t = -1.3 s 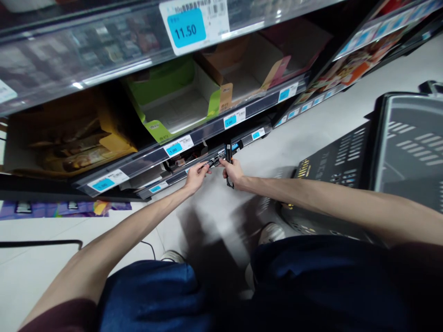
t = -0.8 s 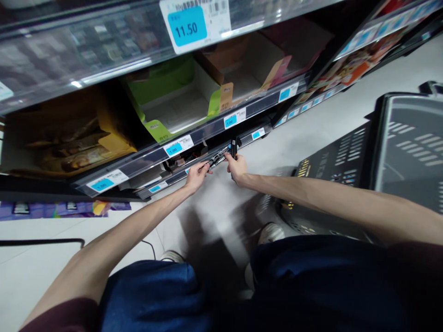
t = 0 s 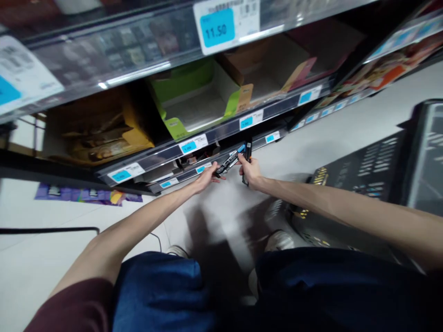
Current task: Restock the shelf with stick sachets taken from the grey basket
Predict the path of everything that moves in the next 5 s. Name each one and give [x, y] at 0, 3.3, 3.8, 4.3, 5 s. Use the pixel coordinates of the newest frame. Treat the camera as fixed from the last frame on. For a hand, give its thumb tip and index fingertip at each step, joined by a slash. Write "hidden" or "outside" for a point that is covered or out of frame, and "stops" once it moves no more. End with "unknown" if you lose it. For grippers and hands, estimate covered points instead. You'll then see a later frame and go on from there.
black and blue stick sachet: [246, 163] [224, 179] [231, 185] [229, 182] [221, 186]
left hand: [218, 161]/[225, 169] [171, 182]/[167, 179] [164, 187]/[162, 188] [233, 207]/[231, 196] [224, 189]/[223, 191]
right hand: [239, 154]/[237, 163] [224, 194]/[222, 191] [220, 184]/[222, 191] [220, 186]/[225, 191] [219, 181]/[223, 180]

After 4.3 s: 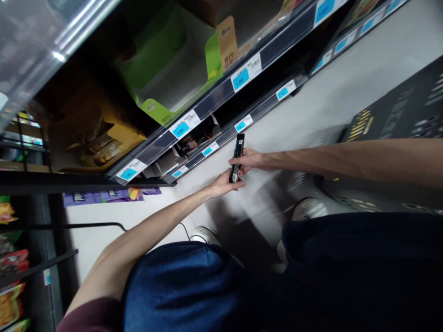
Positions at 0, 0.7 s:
black and blue stick sachet: [237, 159] [227, 164]
left hand: [244, 184]/[241, 173] [231, 167]/[232, 169]
right hand: [227, 164]/[234, 168] [224, 160]/[229, 158]

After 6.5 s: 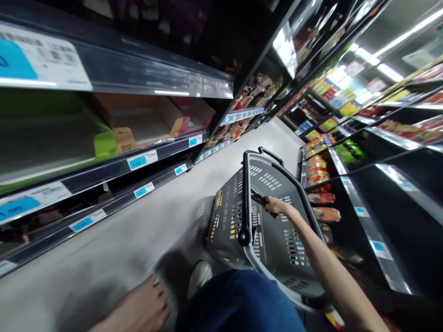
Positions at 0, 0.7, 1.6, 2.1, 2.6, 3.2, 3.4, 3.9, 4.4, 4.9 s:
black and blue stick sachet: [258, 196] [133, 222] [104, 235] [98, 234] [104, 235] [107, 235] [107, 233] [109, 233] [105, 234] [105, 234]
black and blue stick sachet: [258, 200] [144, 226] [115, 240] [126, 222] [123, 230] [123, 230] [125, 228] [126, 228] [136, 227] [127, 226]
left hand: [161, 317]/[161, 315] [102, 231]/[118, 231] [122, 246]/[126, 238] [107, 237]/[113, 235] [110, 238]/[112, 241] [116, 244]/[109, 236] [114, 237]/[114, 234] [108, 232]/[114, 232] [113, 235]/[114, 231] [115, 240]/[111, 233]
right hand: [265, 208]/[264, 209] [166, 209]/[161, 209] [116, 237]/[115, 235] [122, 221]/[128, 216] [117, 230]/[124, 219] [113, 243]/[124, 226] [114, 236]/[119, 228] [117, 223]/[121, 224] [124, 216]/[127, 219] [113, 239]/[118, 230]

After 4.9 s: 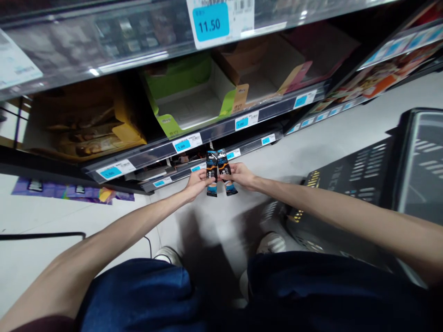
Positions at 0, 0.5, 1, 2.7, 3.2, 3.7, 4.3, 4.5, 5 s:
black and blue stick sachet: [212, 173] [210, 176] hidden [208, 245] [210, 244] [210, 243] [203, 224] [211, 211] [211, 195]
black and blue stick sachet: [226, 172] [225, 170] [225, 175] [142, 182] [151, 178] [155, 177] hidden hidden hidden
right hand: [217, 178]/[219, 173] [224, 162]/[220, 169] [223, 170]/[230, 180] [144, 185]/[135, 182] [152, 181]/[149, 174] [150, 176]/[145, 174] [196, 202]/[195, 203] [219, 201]/[213, 193] [212, 183]/[217, 179]

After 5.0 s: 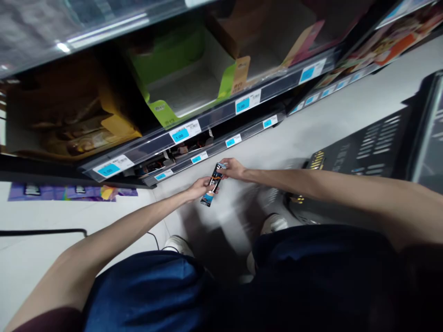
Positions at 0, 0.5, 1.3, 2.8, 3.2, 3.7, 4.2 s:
black and blue stick sachet: [214, 184] [215, 181] [215, 177] [216, 179] [216, 181] [216, 180] [202, 183]
left hand: [219, 187]/[217, 183] [218, 184]/[215, 179] [219, 187]/[214, 183] [216, 178]/[211, 181] [215, 177]/[211, 183] [218, 183]/[215, 178] [197, 189]/[202, 187]
right hand: [214, 172]/[219, 168] [214, 181]/[219, 175] [214, 186]/[216, 181] [211, 178]/[216, 177] [212, 181]/[217, 179] [211, 183]/[217, 183] [209, 198]/[215, 198]

